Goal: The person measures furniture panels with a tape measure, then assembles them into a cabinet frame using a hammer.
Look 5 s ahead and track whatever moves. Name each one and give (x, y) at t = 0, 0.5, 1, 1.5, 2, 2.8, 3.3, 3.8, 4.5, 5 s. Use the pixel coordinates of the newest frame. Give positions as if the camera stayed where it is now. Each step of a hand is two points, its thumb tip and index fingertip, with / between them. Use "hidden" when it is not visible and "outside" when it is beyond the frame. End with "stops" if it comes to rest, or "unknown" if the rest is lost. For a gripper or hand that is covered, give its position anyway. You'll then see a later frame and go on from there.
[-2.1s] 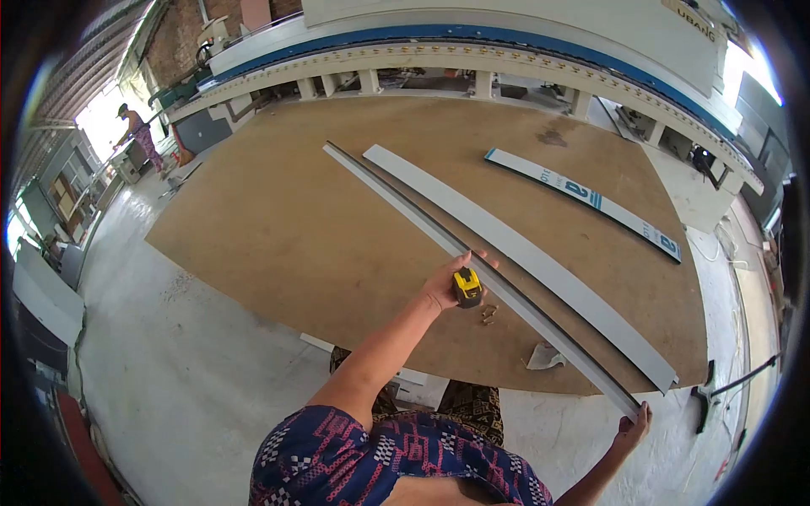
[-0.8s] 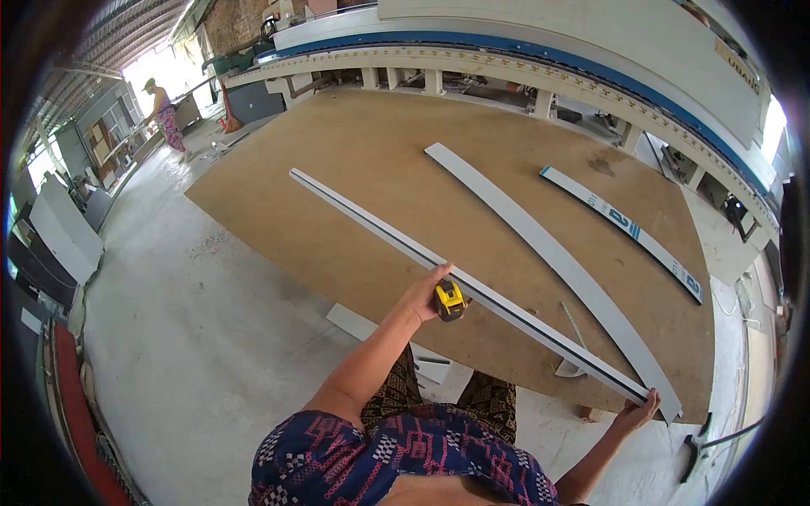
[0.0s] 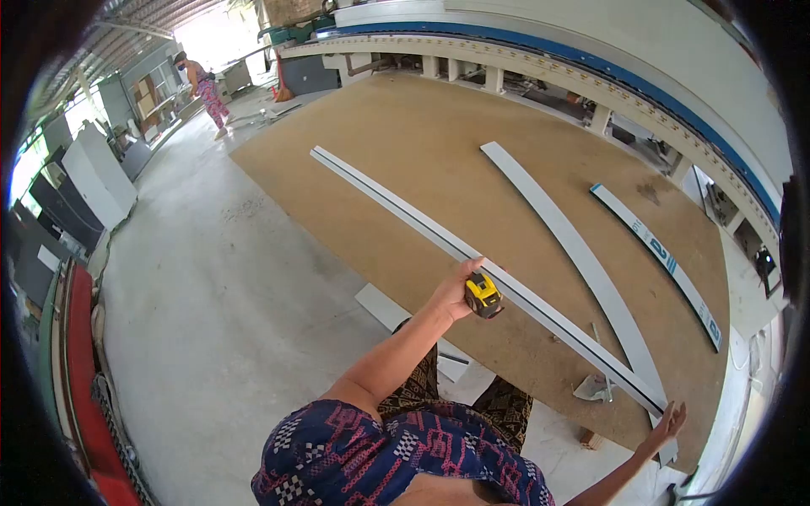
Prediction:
yellow and black tape measure: (482, 295) (484, 308) (477, 309) (469, 311) stops
narrow grey profile strip with dark groove: (494, 272) (481, 276) (476, 283) (461, 275) (509, 289) (576, 276) (583, 294) (585, 317) (591, 313) (588, 297)
left hand: (478, 259)/(490, 266) (477, 273)/(484, 283) (470, 276)/(477, 288) (463, 276)/(469, 288) (477, 281)/(487, 284) (470, 286)/(476, 293) stops
right hand: (673, 405)/(685, 400) (589, 373)/(605, 332) (571, 375)/(580, 351) (562, 374)/(573, 352) (572, 379)/(586, 365) (607, 363)/(623, 352) (605, 360)/(620, 352) (607, 362)/(620, 353) (616, 357)/(630, 353) (618, 353)/(629, 351)

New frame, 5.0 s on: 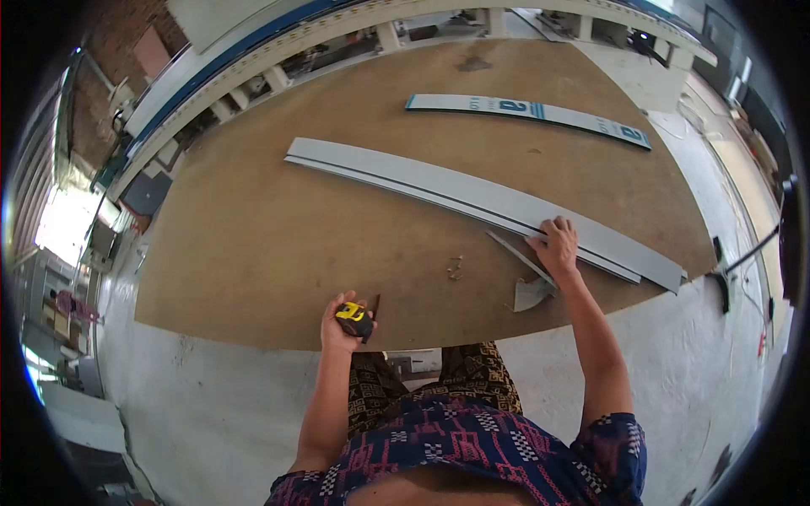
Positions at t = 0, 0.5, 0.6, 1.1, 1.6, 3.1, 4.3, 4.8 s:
narrow grey profile strip with dark groove: (466, 209) (465, 208) (466, 208) (464, 208) (470, 213) (441, 199) stops
white panel with blue printed logos: (534, 111) (534, 111) (534, 111) (534, 111) (534, 111) (533, 111) (522, 148) (486, 191)
right hand: (532, 240)/(544, 230) (529, 240)/(543, 230) (528, 240)/(542, 230) (534, 242)/(545, 227) (629, 276)/(652, 271) (520, 124)/(531, 96) (499, 162)/(507, 123) (452, 212)/(467, 174)

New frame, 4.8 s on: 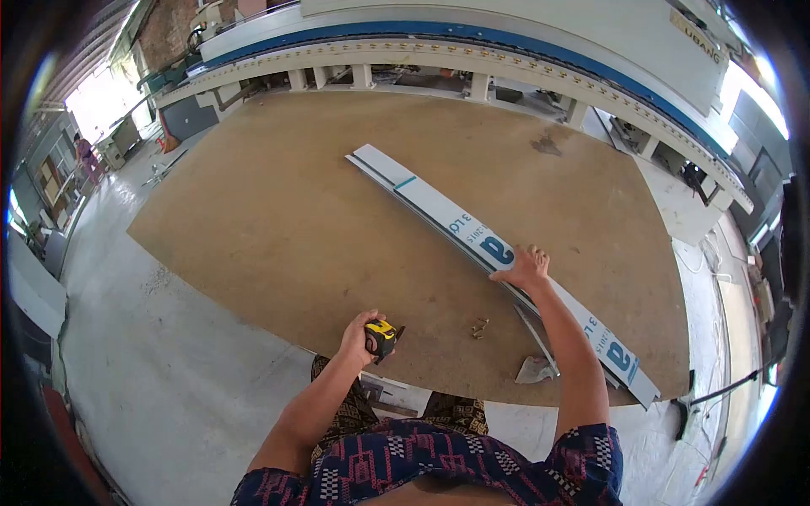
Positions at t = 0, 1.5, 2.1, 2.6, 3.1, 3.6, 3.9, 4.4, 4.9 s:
yellow and black tape measure: (380, 338) (374, 338) (376, 337) (379, 338) (299, 343) (311, 382) (347, 376) (453, 374) (670, 317)
metal protractor with ruler arm: (537, 368) (537, 368) (535, 370) (561, 362) stops
left hand: (373, 310)/(383, 318) (373, 310)/(384, 318) (373, 310)/(382, 317) (373, 310)/(385, 316) (281, 329)/(293, 329) (290, 369)/(306, 369) (326, 364)/(343, 362) (440, 392)/(439, 360) outside
right hand: (496, 279)/(519, 251) (534, 304)/(550, 264) (540, 354)/(550, 333) (566, 351)/(569, 344) (524, 347)/(527, 331) (413, 367)/(413, 350) (381, 403)/(387, 366) (463, 367)/(457, 356) (667, 305)/(671, 307)

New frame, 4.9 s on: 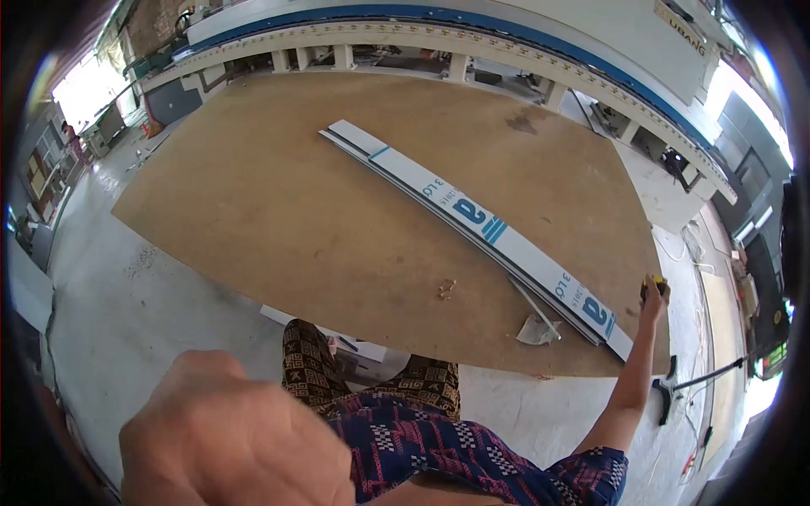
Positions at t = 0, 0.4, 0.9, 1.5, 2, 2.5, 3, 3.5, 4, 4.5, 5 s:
yellow and black tape measure: (654, 288) (629, 302) (624, 308) (627, 306) stops
right hand: (651, 276)/(655, 279) (626, 291)/(630, 295) (628, 283)/(636, 284) (589, 266)/(602, 249) (431, 355)/(439, 318) (429, 350)/(438, 317) (429, 352)/(437, 316) (430, 347)/(436, 317) (391, 406)/(411, 396) (624, 348)/(629, 338) (698, 325)/(699, 320)

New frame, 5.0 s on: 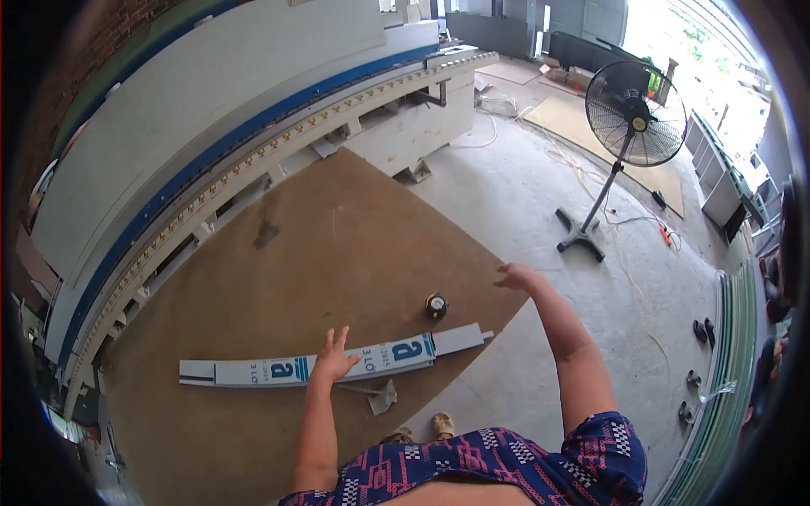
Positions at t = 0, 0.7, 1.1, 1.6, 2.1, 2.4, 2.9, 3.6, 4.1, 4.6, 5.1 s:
left hand: (360, 359)/(344, 327) (360, 292)/(338, 267) (481, 251)/(454, 230) (487, 242)/(455, 235) (500, 146)/(476, 137) (496, 126)/(475, 117) (474, 112)/(459, 109) (517, 88)/(509, 85) (527, 77)/(521, 75) (528, 73)/(521, 72) (510, 96)/(502, 100)
right hand: (495, 286)/(500, 269) (480, 222)/(481, 209) (562, 213)/(556, 202) (556, 177)/(546, 164) (536, 130)/(529, 122) (524, 104)/(517, 98) (513, 87)/(511, 83) (540, 88)/(541, 87) (551, 82)/(554, 81) (558, 90)/(560, 91) (557, 82)/(558, 83)

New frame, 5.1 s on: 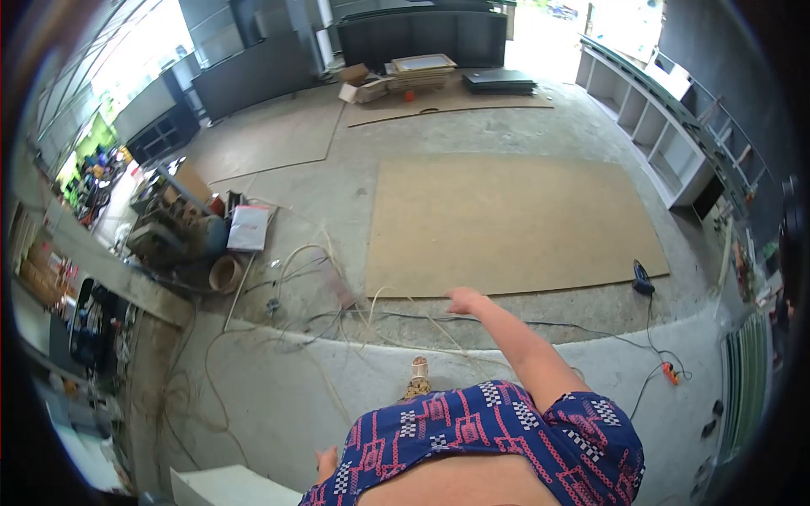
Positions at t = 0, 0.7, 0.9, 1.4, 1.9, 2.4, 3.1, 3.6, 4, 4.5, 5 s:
left hand: (345, 450)/(331, 449) (368, 211)/(349, 212) (373, 240)/(353, 241) (381, 166)/(363, 168) (506, 53)/(498, 49) (514, 57)/(504, 51) (566, 62)/(560, 61) (566, 86)/(560, 88) (609, 75)/(605, 71) (641, 81)/(640, 76) (646, 86)/(643, 82)
right hand: (448, 311)/(449, 298) (473, 202)/(473, 197) (493, 179)/(493, 178) (529, 113)/(533, 112) (548, 63)/(553, 61) (572, 59)/(577, 59) (607, 69)/(611, 71) (637, 83)/(640, 86) (661, 92)/(666, 94) (707, 127)/(713, 129) (718, 151)/(722, 154)

